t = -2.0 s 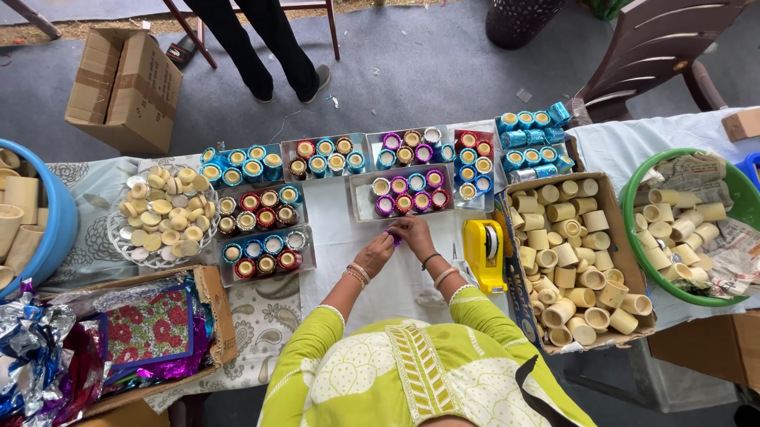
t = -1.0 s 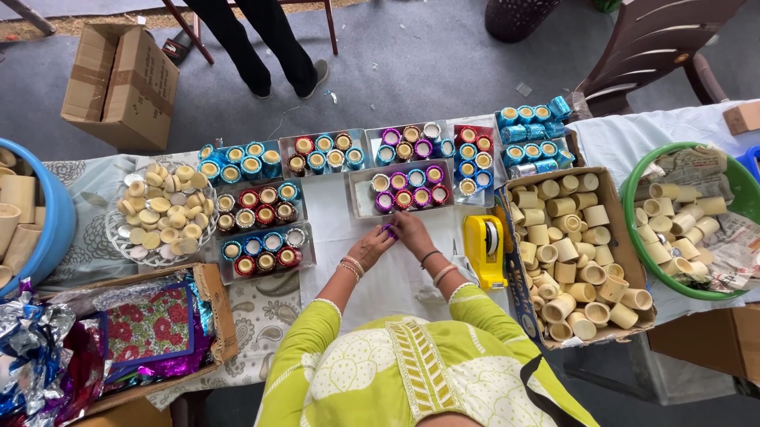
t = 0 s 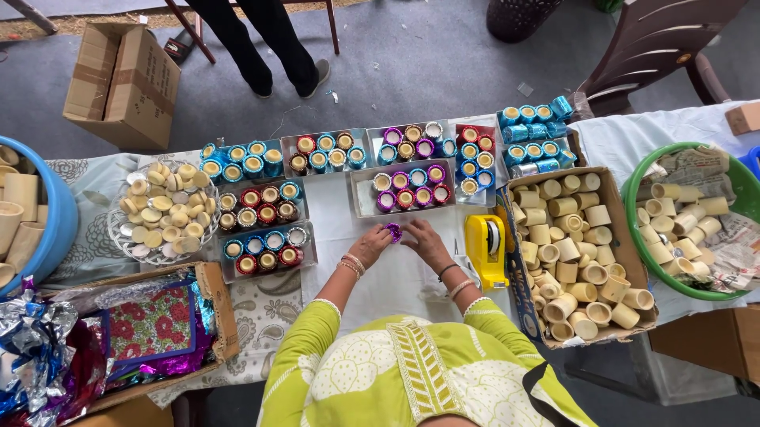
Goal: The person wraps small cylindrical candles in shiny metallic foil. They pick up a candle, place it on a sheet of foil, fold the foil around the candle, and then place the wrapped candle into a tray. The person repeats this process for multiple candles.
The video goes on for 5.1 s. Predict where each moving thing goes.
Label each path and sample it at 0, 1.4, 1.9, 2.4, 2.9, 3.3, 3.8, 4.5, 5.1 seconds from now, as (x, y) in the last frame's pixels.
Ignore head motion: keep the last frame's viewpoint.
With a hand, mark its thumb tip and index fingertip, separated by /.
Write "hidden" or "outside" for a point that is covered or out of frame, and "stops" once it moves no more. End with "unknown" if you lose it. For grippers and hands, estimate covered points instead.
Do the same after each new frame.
left hand: (383, 241)/(392, 236) (387, 240)/(391, 239) (389, 238)/(392, 235) (379, 226)/(382, 220) (393, 229)/(389, 226) (389, 227)/(391, 225) (390, 224)/(390, 221) (385, 241)/(390, 232) (383, 238)/(391, 233)

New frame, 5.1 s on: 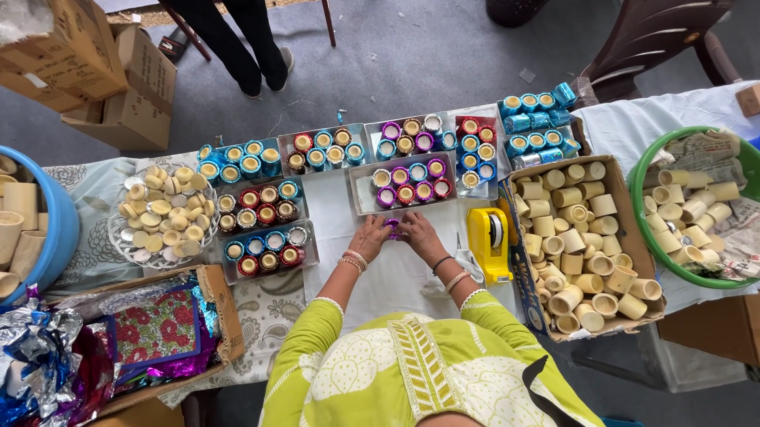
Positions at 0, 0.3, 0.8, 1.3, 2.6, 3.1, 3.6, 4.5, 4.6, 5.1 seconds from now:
purple foil-wrapped candle: (392, 228) (391, 227) (392, 229) (390, 227) (392, 226) (389, 225) (391, 224) (391, 247) (391, 249) (401, 254)
left hand: (383, 234)/(392, 229) (392, 238)/(395, 231) (383, 244)/(387, 226) (384, 236)/(386, 229) (385, 221)/(385, 220) (379, 234)/(381, 226) (378, 230)/(385, 227) (384, 243)/(382, 240) (385, 245)/(383, 242) (392, 257)/(393, 245)
right hand: (398, 237)/(397, 230) (398, 238)/(397, 230) (398, 242)/(397, 224) (389, 239)/(392, 232) (393, 221)/(393, 217) (395, 219)/(401, 212) (394, 235)/(394, 227) (392, 259)/(387, 230) (394, 260)/(388, 232) (401, 264)/(401, 234)

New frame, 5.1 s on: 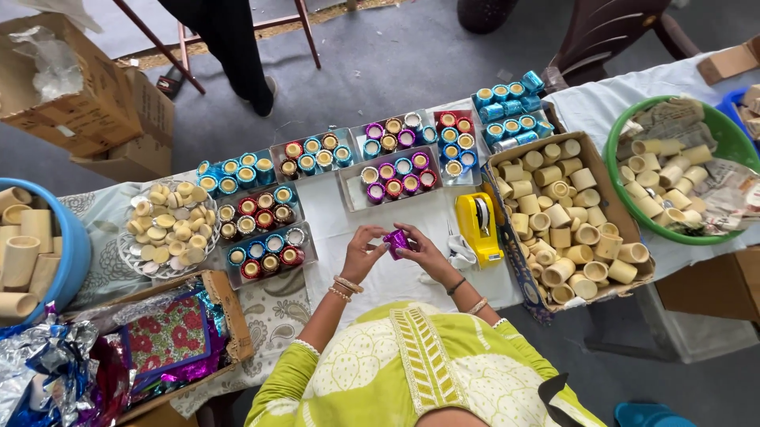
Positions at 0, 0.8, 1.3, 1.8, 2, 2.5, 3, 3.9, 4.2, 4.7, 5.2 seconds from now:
right hand: (397, 252)/(395, 224) (394, 256)/(396, 225) (427, 250)/(431, 231) (512, 255)/(515, 252) (499, 255)/(504, 253) (505, 257)/(505, 253) (506, 266)/(509, 267) (503, 271)/(504, 271) (487, 292)/(488, 294) (421, 249)/(422, 247) (393, 243)/(394, 241)

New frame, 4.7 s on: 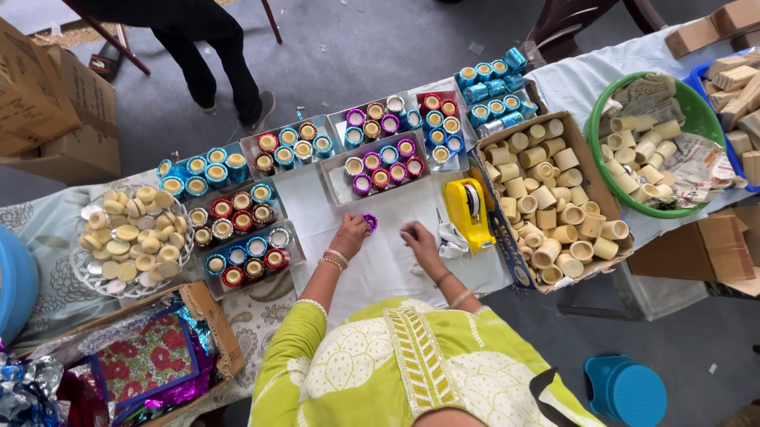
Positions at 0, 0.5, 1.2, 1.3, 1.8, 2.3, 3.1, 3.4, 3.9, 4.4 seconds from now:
right hand: (402, 233)/(403, 230) (372, 228)/(373, 226) (367, 228)/(372, 226) (368, 229)/(371, 226) (369, 227)/(370, 224) (369, 227)/(374, 225) (381, 216)/(380, 213) (373, 235)/(372, 228) stops

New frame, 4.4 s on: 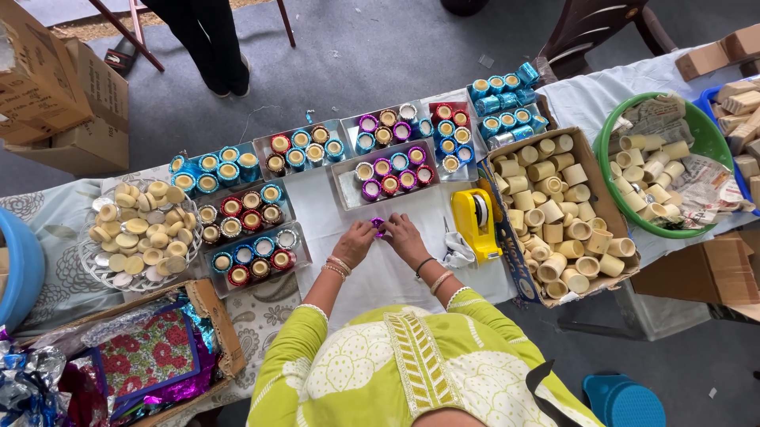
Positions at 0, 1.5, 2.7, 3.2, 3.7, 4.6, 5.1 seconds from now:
right hand: (384, 238)/(382, 229) (485, 247)/(488, 246) (484, 258)/(486, 256) (450, 273)/(451, 272) (375, 227)/(378, 224) (371, 228)/(376, 223) (376, 232)/(373, 232)

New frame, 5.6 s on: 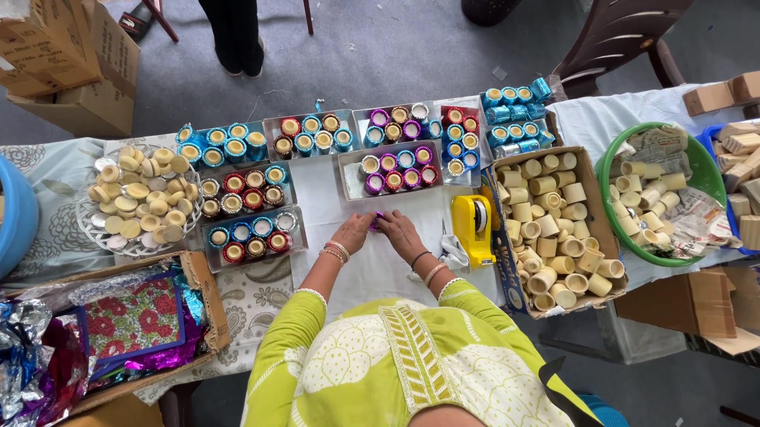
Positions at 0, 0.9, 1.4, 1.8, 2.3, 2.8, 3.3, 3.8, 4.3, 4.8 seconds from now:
purple foil-wrapped candle: (376, 221) (374, 227) (355, 230) stops
left hand: (362, 228)/(375, 214) (368, 218)/(378, 210) (307, 224)/(310, 213) (163, 241)/(157, 229) (156, 241)/(150, 236) (112, 222)/(92, 211) (139, 199)/(125, 185) (115, 206)/(115, 192) (123, 200)/(120, 194) (111, 195)/(114, 185)
right hand: (378, 229)/(377, 225) (376, 222)/(377, 213) (388, 243)/(389, 244) (381, 262)/(384, 252) (380, 256)/(383, 250) (389, 260)/(392, 255) (387, 261)/(390, 256) stops

